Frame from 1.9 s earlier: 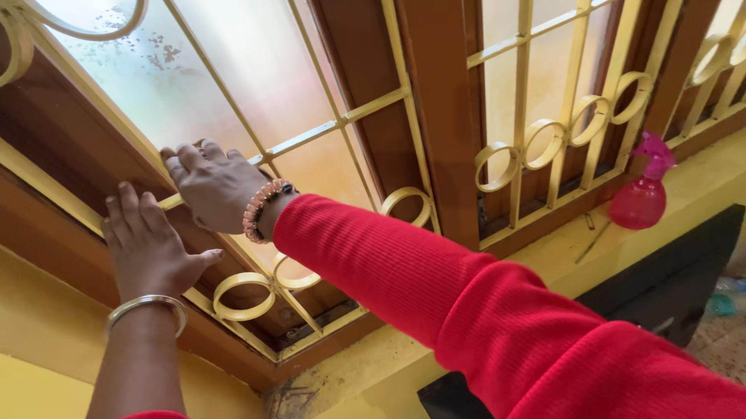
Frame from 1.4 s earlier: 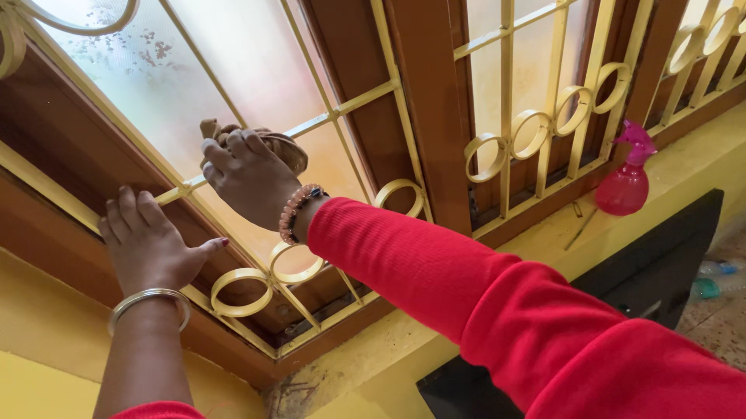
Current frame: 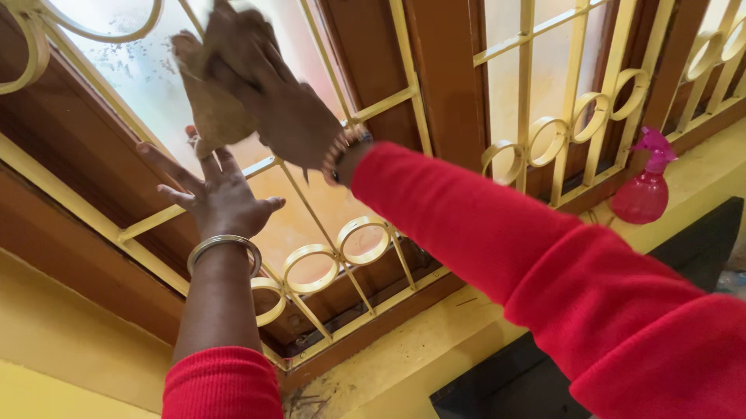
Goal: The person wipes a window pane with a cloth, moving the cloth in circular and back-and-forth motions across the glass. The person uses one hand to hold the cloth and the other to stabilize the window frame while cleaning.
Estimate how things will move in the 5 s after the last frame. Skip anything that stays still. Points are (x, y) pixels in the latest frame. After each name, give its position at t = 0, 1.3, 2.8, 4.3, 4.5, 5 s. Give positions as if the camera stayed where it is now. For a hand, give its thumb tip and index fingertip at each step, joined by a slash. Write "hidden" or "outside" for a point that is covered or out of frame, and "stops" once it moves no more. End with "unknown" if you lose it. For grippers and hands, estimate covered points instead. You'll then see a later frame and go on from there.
brown cleaning cloth: (221, 79) (267, 124) (325, 243) (359, 54) (353, 12) (395, 107)
left hand: (284, 197)/(210, 132) (281, 219)/(257, 150) (302, 178)/(253, 141) (358, 126)/(296, 100) (364, 129)/(304, 97) (377, 167)/(307, 109)
right hand: (270, 117)/(215, 68) (298, 158)/(271, 125) (324, 239)/(330, 208) (375, 84)/(361, 53) (361, 48)/outside (417, 123)/(391, 99)

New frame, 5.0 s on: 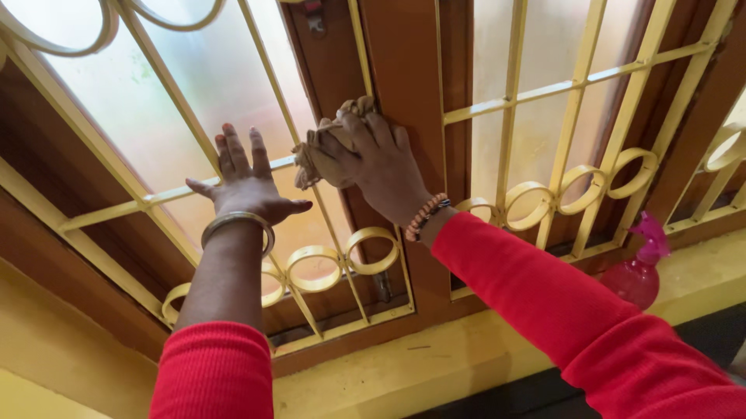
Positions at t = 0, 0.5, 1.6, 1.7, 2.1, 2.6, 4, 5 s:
brown cleaning cloth: (330, 145) (239, 42) (298, 148) (295, 123) (249, 36) (286, 135) (188, 142) (184, 115)
left hand: (312, 199)/(253, 129) (318, 215)/(256, 129) (310, 216)/(245, 125) (310, 214)/(246, 126) (294, 186)/(241, 122) (201, 193)/(146, 132) (209, 141)/(161, 93) (182, 117)/(145, 79)
right hand: (356, 165)/(323, 137) (263, 67)/(246, 4) (303, 169)/(275, 150) (283, 143)/(257, 120) (232, 50)/outside (260, 174)/(234, 147) (244, 142)/(219, 108) (288, 134)/(238, 70)

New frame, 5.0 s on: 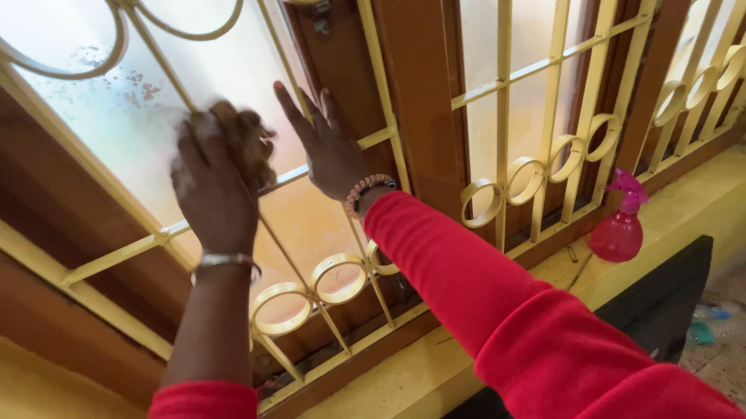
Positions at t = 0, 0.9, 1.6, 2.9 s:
brown cleaning cloth: (237, 142) (174, 76) (225, 160) (229, 197)
left hand: (233, 146)/(198, 110) (207, 84)/(122, 85) (253, 182)/(198, 172) (249, 206)/(203, 175)
right hand: (325, 149)/(280, 90) (334, 154)/(275, 97) (299, 186)/(268, 163) (290, 215)/(273, 170)

